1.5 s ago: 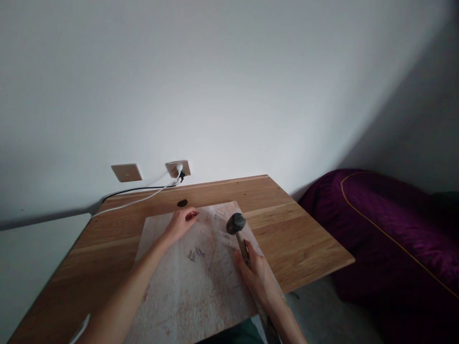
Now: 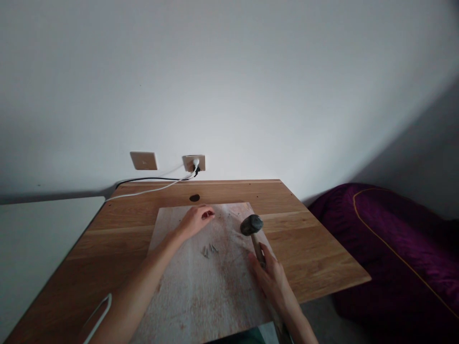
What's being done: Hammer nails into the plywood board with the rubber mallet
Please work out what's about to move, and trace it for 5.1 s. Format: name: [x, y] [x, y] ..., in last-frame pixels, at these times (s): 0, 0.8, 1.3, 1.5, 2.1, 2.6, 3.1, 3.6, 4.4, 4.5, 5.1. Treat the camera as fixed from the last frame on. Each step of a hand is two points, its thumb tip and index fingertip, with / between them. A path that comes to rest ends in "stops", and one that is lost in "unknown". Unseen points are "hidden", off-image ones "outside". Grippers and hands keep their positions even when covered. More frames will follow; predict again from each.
black rubber mallet: [255, 242] [235, 228] [220, 218] [221, 218] [234, 234] [220, 220] [228, 225] [225, 223] [220, 221] [221, 219] [241, 240]
left hand: [214, 216]/[215, 216] [212, 216]/[213, 217] [213, 220]/[214, 208] [213, 218]/[213, 210] [214, 220]/[213, 212] [215, 226]/[216, 205] [212, 218]/[213, 210] [212, 217]/[210, 217] [216, 227]/[215, 206] [215, 227]/[215, 206] [212, 216]/[213, 216]

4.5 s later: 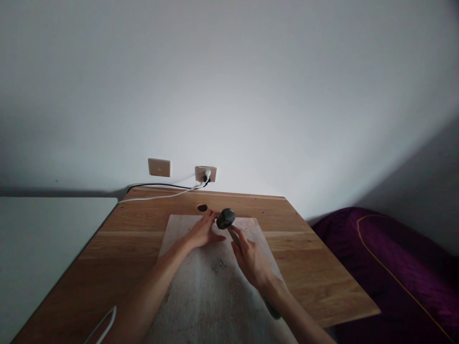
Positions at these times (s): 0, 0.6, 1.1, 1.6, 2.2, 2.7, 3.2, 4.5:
black rubber mallet: [232, 231] [250, 254] [251, 255] [251, 254] [251, 254] [251, 254] [245, 245] [224, 232]
left hand: [223, 238]/[224, 217] [221, 227]/[221, 228] [220, 265]/[224, 271] [220, 263]/[225, 271] [210, 228]/[213, 228] [213, 227]/[212, 228] [213, 228]/[212, 229] [212, 233]/[215, 218]
right hand: [234, 243]/[227, 226] [254, 266]/[245, 249] [255, 269]/[245, 247] [255, 269]/[246, 246] [255, 268]/[247, 246] [254, 268]/[246, 249] [248, 256]/[243, 242] [226, 243]/[219, 229]

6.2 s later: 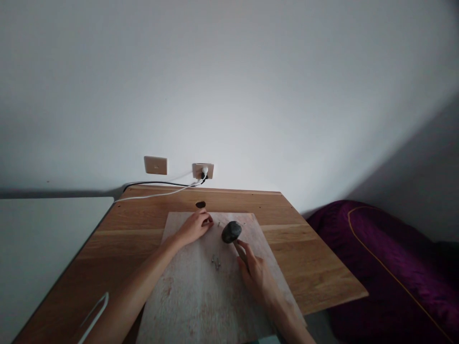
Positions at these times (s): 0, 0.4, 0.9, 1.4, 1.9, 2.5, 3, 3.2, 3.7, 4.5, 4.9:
black rubber mallet: [238, 247] [239, 246] [238, 245] [238, 247] [238, 247] [238, 247] [226, 227] [222, 223] [212, 226] [214, 226] [218, 226]
small metal nail: hidden hidden [212, 242] [204, 216] [205, 219] [205, 221] [205, 222] [205, 222] hidden hidden [204, 223]
left hand: [211, 224]/[212, 223] [207, 261]/[213, 256] [205, 248]/[208, 247] [201, 220]/[203, 221] [202, 224]/[203, 226] [206, 224]/[201, 225] [206, 225]/[203, 223] [205, 225]/[204, 225] [204, 229]/[205, 221] [205, 233]/[206, 218] [203, 225]/[205, 223]
right hand: [241, 257]/[233, 242] [241, 259]/[233, 242] [242, 259]/[234, 242] [241, 258]/[233, 242] [241, 258]/[233, 242] [241, 258]/[233, 242] [228, 237]/[222, 224] [223, 231]/[218, 218] [217, 237]/[210, 225] [216, 236]/[209, 224] [219, 236]/[213, 222]

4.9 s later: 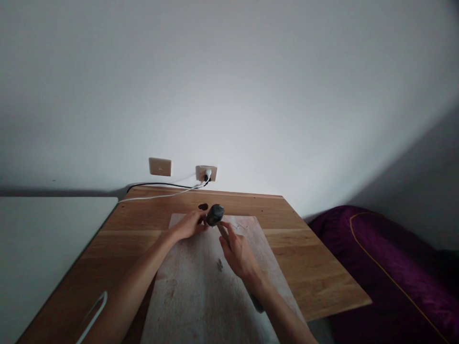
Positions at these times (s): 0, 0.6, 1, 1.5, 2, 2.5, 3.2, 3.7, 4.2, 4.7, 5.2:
black rubber mallet: [221, 228] [215, 229] [241, 244] [251, 254] [250, 253] [250, 254] [250, 254] [251, 254] [250, 254] [234, 239] [210, 228]
small metal nail: hidden hidden hidden [224, 260] [203, 220] [202, 218] [204, 223] [202, 221] [201, 225] stops
left hand: [205, 227]/[208, 225] [204, 235]/[205, 216] [210, 255]/[215, 252] [216, 264]/[220, 264] [202, 226]/[202, 225] [199, 226]/[199, 225] [204, 227]/[197, 227] [204, 224]/[197, 225] [203, 226]/[200, 228] [199, 226]/[205, 219] [201, 231]/[203, 213]
right hand: [222, 238]/[216, 225] [218, 240]/[211, 225] [243, 255]/[238, 241] [254, 265]/[247, 248] [254, 265]/[247, 249] [254, 265]/[247, 249] [254, 265]/[248, 250] [254, 265]/[247, 249] [254, 265]/[247, 250] [237, 249]/[231, 235] [212, 239]/[205, 225]

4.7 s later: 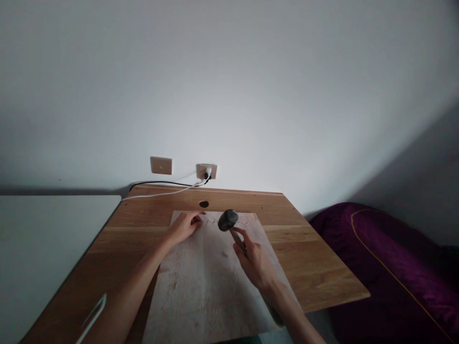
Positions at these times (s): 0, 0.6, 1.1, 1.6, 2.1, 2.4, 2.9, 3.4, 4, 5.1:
black rubber mallet: [235, 234] [211, 224] [219, 228] [211, 224] [214, 223] [210, 226] [241, 244] [248, 250] stops
left hand: [201, 223]/[206, 216] [202, 227]/[204, 210] [200, 223]/[206, 214] [203, 227]/[205, 209] [200, 224]/[206, 211] [204, 230]/[204, 205] [204, 222]/[206, 207] [225, 260]/[230, 272] [193, 221]/[193, 222] [194, 222]/[195, 223]
right hand: [237, 244]/[231, 231] [213, 234]/[206, 221] [220, 237]/[216, 224] [212, 235]/[206, 221] [216, 235]/[211, 221] [212, 236]/[207, 222] [244, 255]/[237, 240] [251, 261]/[243, 246] stops

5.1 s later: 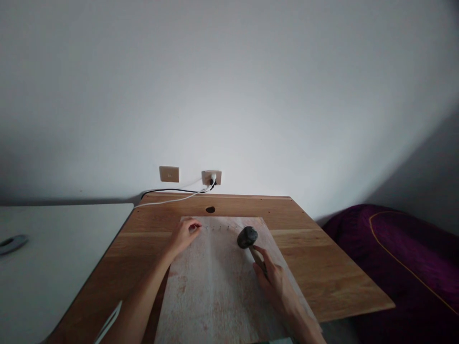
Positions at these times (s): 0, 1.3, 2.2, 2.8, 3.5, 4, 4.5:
black rubber mallet: [254, 252] [219, 242] [211, 229] [212, 228] [238, 252] [245, 264] [246, 264]
left hand: [201, 227]/[202, 227] [198, 228]/[199, 229] [199, 229]/[200, 221] [202, 231]/[199, 218] [202, 231]/[201, 219] [192, 220]/[192, 217] [200, 229]/[194, 220]
right hand: [257, 262]/[250, 248] [221, 252]/[214, 239] [214, 239]/[207, 226] [214, 238]/[207, 224] [238, 257]/[236, 248] [241, 276]/[235, 263] [270, 299]/[263, 275]

